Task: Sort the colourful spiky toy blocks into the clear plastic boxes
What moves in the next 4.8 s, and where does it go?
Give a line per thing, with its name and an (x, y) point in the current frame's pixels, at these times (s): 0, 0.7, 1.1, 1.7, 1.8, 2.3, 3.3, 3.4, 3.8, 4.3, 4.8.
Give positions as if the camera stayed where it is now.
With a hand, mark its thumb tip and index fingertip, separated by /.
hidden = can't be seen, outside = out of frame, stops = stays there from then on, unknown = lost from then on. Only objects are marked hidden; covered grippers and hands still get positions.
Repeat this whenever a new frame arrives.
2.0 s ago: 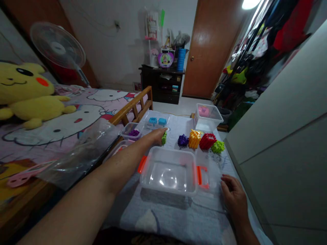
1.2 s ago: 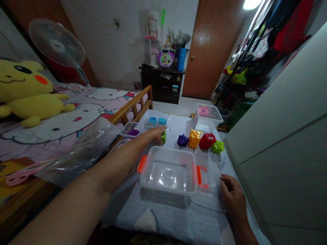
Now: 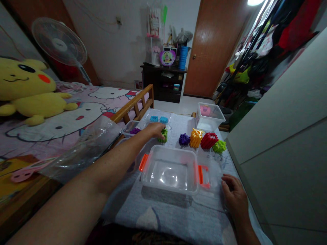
green spiky block stack: (163, 133) (164, 133) (163, 134) (164, 130) (166, 136) (167, 173) (166, 174) (166, 174) (165, 178) (163, 175) (160, 173)
left hand: (163, 139)/(164, 131) (161, 141)/(163, 131) (161, 141)/(163, 132) (162, 138)/(164, 128) (163, 144)/(166, 134) (161, 176)/(167, 167) (163, 177)/(165, 168) (164, 177)/(165, 168) (163, 181)/(175, 170) (162, 175)/(167, 170) (162, 176)/(167, 170)

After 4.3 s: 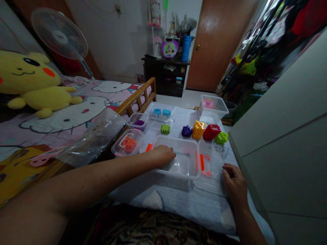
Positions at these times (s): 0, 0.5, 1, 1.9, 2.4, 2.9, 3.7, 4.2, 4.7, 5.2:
green spiky block stack: (165, 129) (165, 129) (166, 130) (168, 130) (174, 125) (180, 163) (176, 166) (175, 165) (174, 163) (173, 161)
left hand: (165, 163)/(171, 159) (165, 164)/(170, 160) (171, 137)/(174, 132) (163, 136)/(169, 130) (169, 132)/(177, 122) (175, 169)/(183, 161) (175, 166)/(180, 159) (175, 170)/(179, 168) (177, 172)/(182, 166) (181, 136)/(186, 134)

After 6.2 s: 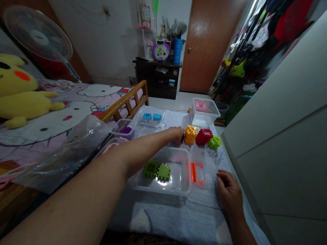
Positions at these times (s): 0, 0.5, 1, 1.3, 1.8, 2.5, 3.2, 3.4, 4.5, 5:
purple spiky block stack: (182, 137) (181, 137) (181, 139) (181, 139) (180, 133) (180, 177) (179, 174) stops
left hand: (181, 144)/(184, 138) (178, 145)/(182, 137) (177, 152)/(180, 142) (164, 168)/(170, 154) (177, 141)/(182, 131) (174, 187)/(184, 172) (175, 182)/(183, 169) (175, 183)/(182, 169) (178, 181)/(184, 166) (177, 182)/(183, 167)

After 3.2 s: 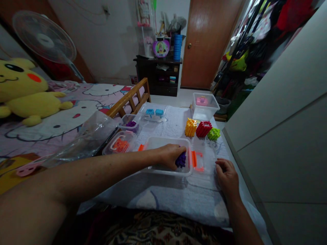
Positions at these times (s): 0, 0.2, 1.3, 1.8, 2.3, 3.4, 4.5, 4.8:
left hand: (177, 168)/(184, 157) (177, 169)/(184, 157) (179, 166)/(185, 154) (179, 168)/(184, 155) (181, 171)/(185, 153) (172, 171)/(185, 147) (177, 165)/(180, 157) (173, 145)/(175, 138)

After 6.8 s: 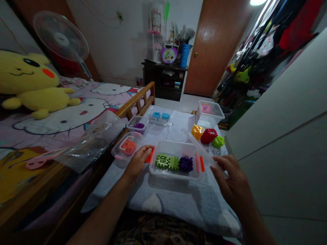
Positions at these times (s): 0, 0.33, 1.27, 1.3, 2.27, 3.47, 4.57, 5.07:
clear box with orange latches: (175, 161) (175, 161) (175, 161) (175, 161) (175, 164) (173, 164) (176, 164) (173, 151)
clear lid with orange handle: (201, 151) (177, 154) (176, 158) (176, 158) (176, 158) (174, 157) (177, 158) (174, 144)
right hand: (214, 166)/(211, 160) (184, 175)/(181, 172) (185, 178)/(182, 167) (184, 179)/(182, 168) (198, 163)/(202, 153) (184, 154)/(181, 153) (198, 162)/(201, 151) (189, 163)/(191, 146)

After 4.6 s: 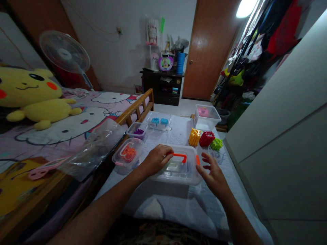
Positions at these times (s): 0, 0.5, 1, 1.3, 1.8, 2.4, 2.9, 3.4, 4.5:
clear box with orange latches: (175, 168) (172, 155) (166, 135) (165, 134) (164, 133) (163, 133) (164, 132) (162, 128) (162, 128)
clear lid with orange handle: (176, 162) (173, 148) (168, 129) (166, 128) (165, 127) (164, 126) (164, 127) (162, 125) (162, 125)
clear box with pink handle: (207, 118) (207, 118) (207, 118) (207, 118) (207, 118) (207, 118) (207, 118) (207, 116) (205, 105)
left hand: (172, 156)/(173, 158) (169, 143)/(170, 145) (166, 127)/(167, 128) (164, 126)/(165, 127) (162, 124)/(164, 125) (161, 122)/(164, 122) (164, 123)/(167, 124) (192, 117)/(194, 117) unknown
right hand: (196, 165)/(199, 154) (188, 166)/(190, 150) (179, 142)/(181, 132) (177, 138)/(178, 131) (175, 136)/(177, 131) (175, 136)/(178, 129) (183, 137)/(184, 131) (216, 123)/(215, 120) (216, 108)/(219, 110)

